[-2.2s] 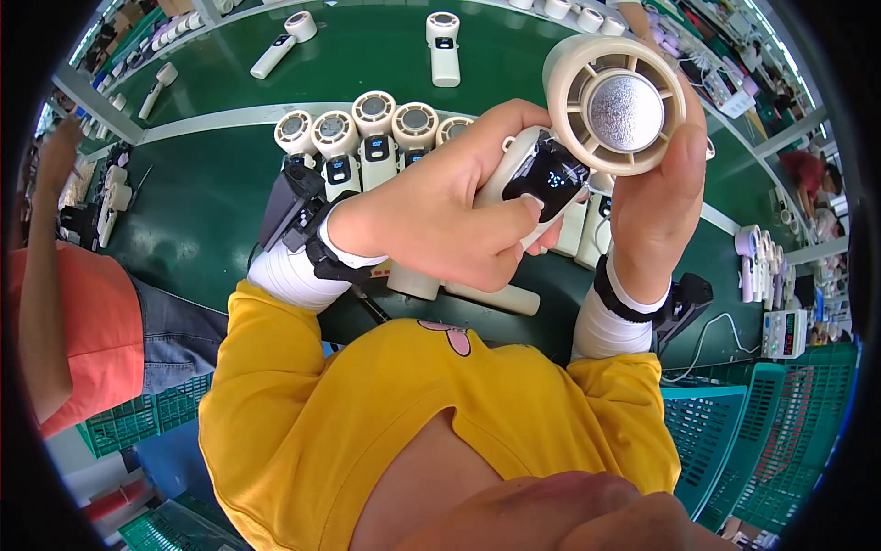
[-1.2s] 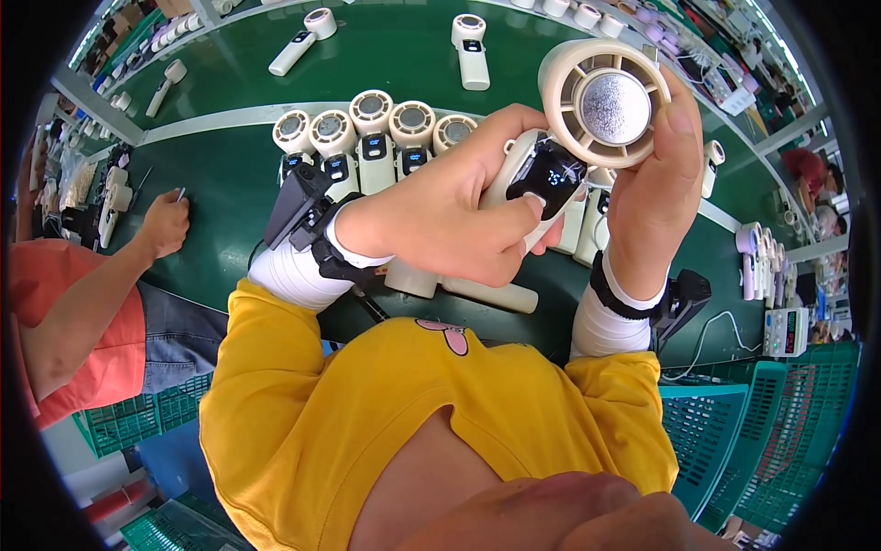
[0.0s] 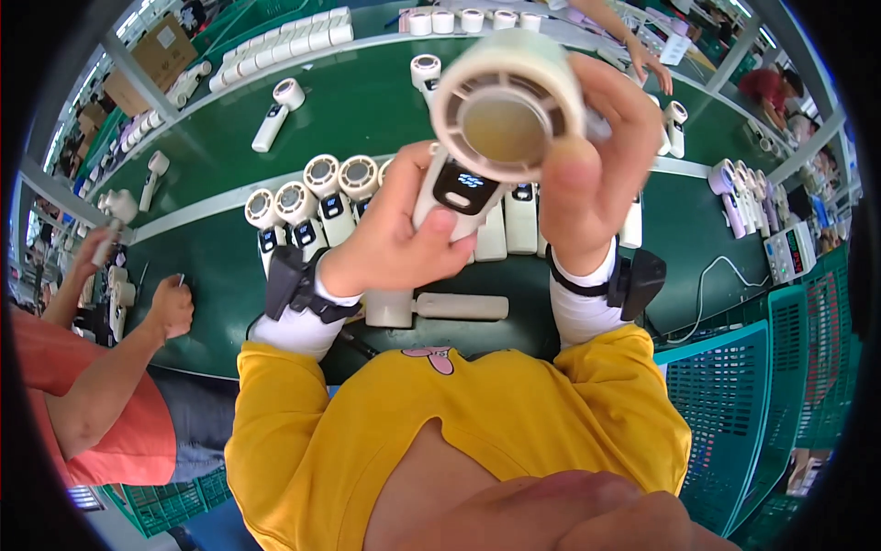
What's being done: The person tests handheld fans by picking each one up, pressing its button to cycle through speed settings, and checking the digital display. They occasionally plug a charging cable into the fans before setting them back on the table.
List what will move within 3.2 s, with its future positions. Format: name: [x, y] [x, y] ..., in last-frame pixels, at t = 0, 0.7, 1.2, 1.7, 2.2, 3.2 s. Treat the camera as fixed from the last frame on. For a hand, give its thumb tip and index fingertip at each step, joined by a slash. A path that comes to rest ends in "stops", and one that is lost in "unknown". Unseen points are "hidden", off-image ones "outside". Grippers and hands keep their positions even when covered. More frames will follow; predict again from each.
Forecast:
cream handheld fan: [478, 163] [185, 503] [362, 164] [436, 187] [417, 149] [191, 134]
white charging cable: [709, 269] [699, 289] [703, 298] [666, 284] [662, 283] [561, 207]
left hand: [475, 240]/[463, 157] [229, 524]/[144, 450] [315, 200]/[342, 145] [387, 230]/[426, 149] [387, 190]/[364, 97] [193, 190]/[203, 110]
right hand: [564, 141]/[577, 68] [485, 162]/[475, 130] [446, 194]/[454, 195] [454, 230]/[471, 231] [424, 180]/[437, 198] [678, 115]/[652, 109]

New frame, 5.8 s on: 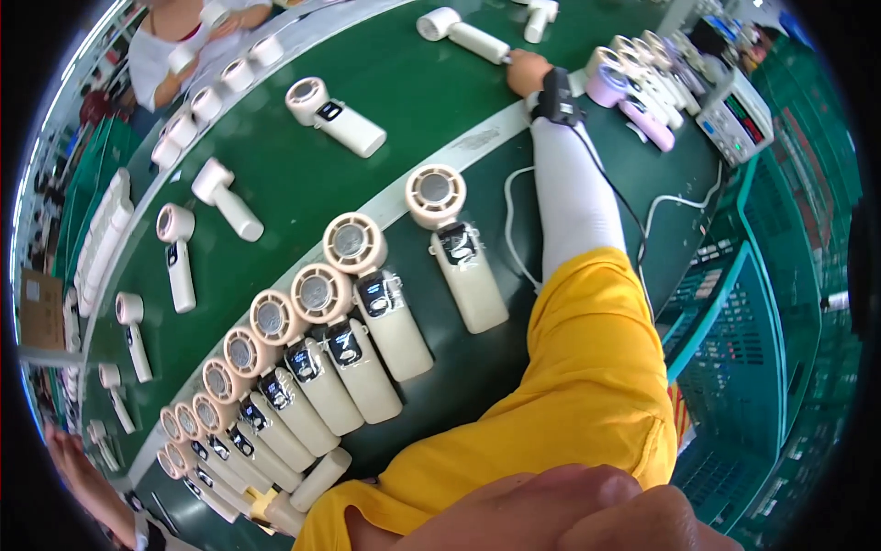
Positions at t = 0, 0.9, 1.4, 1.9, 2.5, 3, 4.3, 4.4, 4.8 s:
cream handheld fan: [335, 117] [335, 117] [342, 89] [347, 79] [366, 67] [225, 41] [237, 297] [239, 301] [253, 299]
white charging cable: [654, 207] [615, 203] [635, 211] [609, 197] [616, 194] [694, 360] outside outside outside
right hand: [517, 63]/[513, 57] [494, 70]/[501, 64] [378, 101]/[383, 99] [384, 109]/[397, 93] [397, 88]/[412, 86] [166, 214]/[184, 109] unknown

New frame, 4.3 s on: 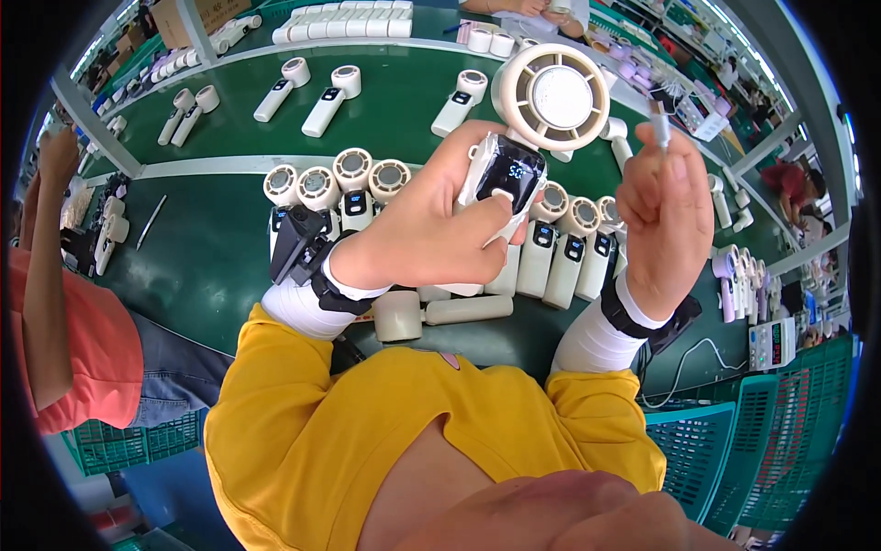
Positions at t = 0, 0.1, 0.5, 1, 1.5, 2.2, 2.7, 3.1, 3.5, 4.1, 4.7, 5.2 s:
cream handheld fan: [512, 165] [508, 168] [520, 178] [521, 190] [533, 196] [524, 222] [349, 165] [290, 505] [339, 159] [468, 183] [453, 161] [87, 309]
white charging cable: [695, 346] [691, 342] [692, 345] [697, 340] [690, 343] [714, 335] [733, 337] [726, 344] [707, 341] [678, 349] [682, 352] [661, 377]
left hand: [506, 219]/[517, 146] [503, 221]/[515, 147] [498, 225]/[523, 147] [491, 238]/[526, 154] [514, 237]/[535, 178] [501, 275]/[514, 207] [315, 226]/[386, 174] [249, 509]/[175, 376] [309, 189]/[346, 114] [438, 188]/[485, 148] [442, 216]/[422, 83] [103, 317]/[58, 275]
right hand: [670, 156]/[638, 141] [651, 164]/[621, 144] [642, 156]/[615, 125] [643, 145]/[590, 90] [644, 138]/[600, 99] [645, 168]/[599, 135] [558, 160]/[558, 130] [544, 177]/[541, 162] [505, 205]/[501, 205] [497, 239]/[509, 242] [488, 198]/[484, 207] [677, 172]/[651, 163]

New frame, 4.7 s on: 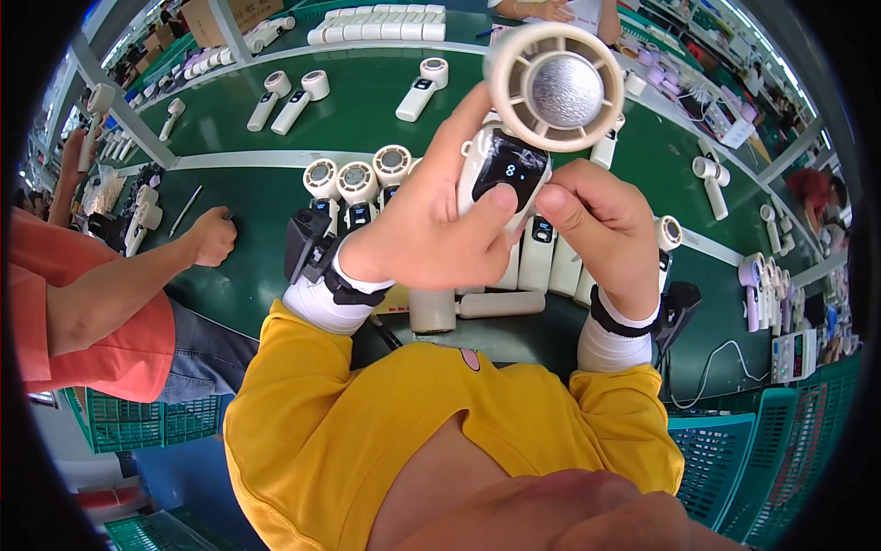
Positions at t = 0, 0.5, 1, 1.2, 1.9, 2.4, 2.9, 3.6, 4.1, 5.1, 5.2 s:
cream handheld fan: [516, 158] [142, 276] [379, 85] [382, 102] [413, 105] stops
cream handheld fan: [322, 200] [322, 200] [322, 200] [322, 200] [314, 201] [529, 177] [542, 187] [167, 265] [276, 149] [523, 163] [522, 159]
white charging cable: [721, 347] [700, 372] [666, 250] [663, 246] [650, 261] [708, 314] [710, 334] [703, 322] [711, 332] [727, 371] [727, 369]
left hand: [511, 210]/[494, 82] [148, 292]/[95, 246] [386, 99]/[383, 90] [380, 115]/[375, 103] [326, 227]/[309, 226] [507, 236]/[486, 186] [520, 250]/[532, 183] [204, 455]/[142, 360] [316, 245]/[289, 128] [524, 207]/[486, 74] [527, 205]/[489, 69]
right hand: [553, 195]/[546, 205] [720, 180]/[697, 170] [805, 273]/[777, 258] [810, 286]/[780, 263] [801, 252]/[778, 219] [657, 151]/[604, 93] [627, 140]/[576, 116] [652, 146]/[637, 124] [573, 187]/[558, 179] [557, 187]/[546, 203] [557, 183]/[544, 196]

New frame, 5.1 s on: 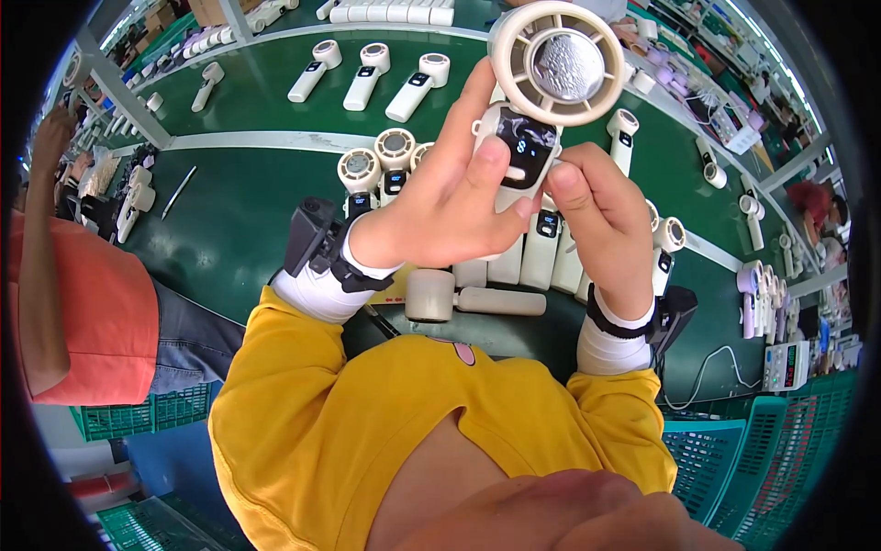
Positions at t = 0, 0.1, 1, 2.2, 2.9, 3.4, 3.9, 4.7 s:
cream handheld fan: [526, 141] [524, 137] [348, 26] [427, 87] stops
cream handheld fan: [622, 141] [622, 141] [622, 141] [656, 160] [559, 117] [537, 152] [552, 173] [557, 182]
white charging cable: [716, 353] [716, 353] [693, 254] [721, 347] [728, 356] [722, 351] [713, 350] [710, 346]
left hand: [526, 185]/[499, 66] [529, 184]/[501, 62] [370, 53]/[361, 18] [376, 93]/[379, 87] [577, 169]/[563, 134] [531, 187]/[544, 130] [517, 221]/[552, 137] [526, 226]/[553, 161]
right hand: [558, 169]/[547, 185] [557, 166]/[546, 179] [813, 251]/[794, 220] [644, 173]/[656, 176] [549, 186]/[579, 155] [684, 169]/[668, 163] [662, 139]/[646, 126] [654, 122]/[606, 95]

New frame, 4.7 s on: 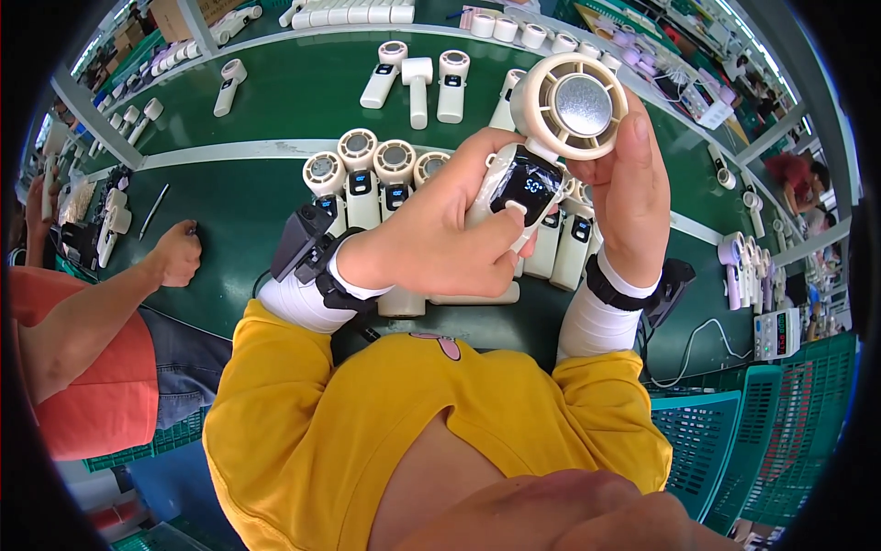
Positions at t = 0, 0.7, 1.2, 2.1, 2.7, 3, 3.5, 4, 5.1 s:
cream handheld fan: [537, 172] [528, 168] [551, 153] [387, 134] [172, 411] [438, 135] [459, 140] [457, 131] [314, 84]
white charging cable: [702, 326] [701, 325] [697, 317] [734, 329] [736, 339] [712, 347] [691, 329] [676, 323] [640, 204]
left hand: [509, 219]/[532, 152] [506, 213]/[528, 152] [517, 216]/[515, 173] [350, 153]/[418, 99] [175, 490]/[132, 384] [399, 119]/[430, 73] [413, 131]/[463, 86] [427, 152]/[435, 73] [322, 96]/[317, 84]
right hand: [634, 108]/[584, 83] [626, 101]/[580, 75] [640, 104]/[607, 71] [548, 142]/[539, 87] [521, 183]/[504, 170] [509, 174]/[496, 180] [479, 181]/[480, 208] [469, 153]/[464, 166] [710, 128]/[708, 142]

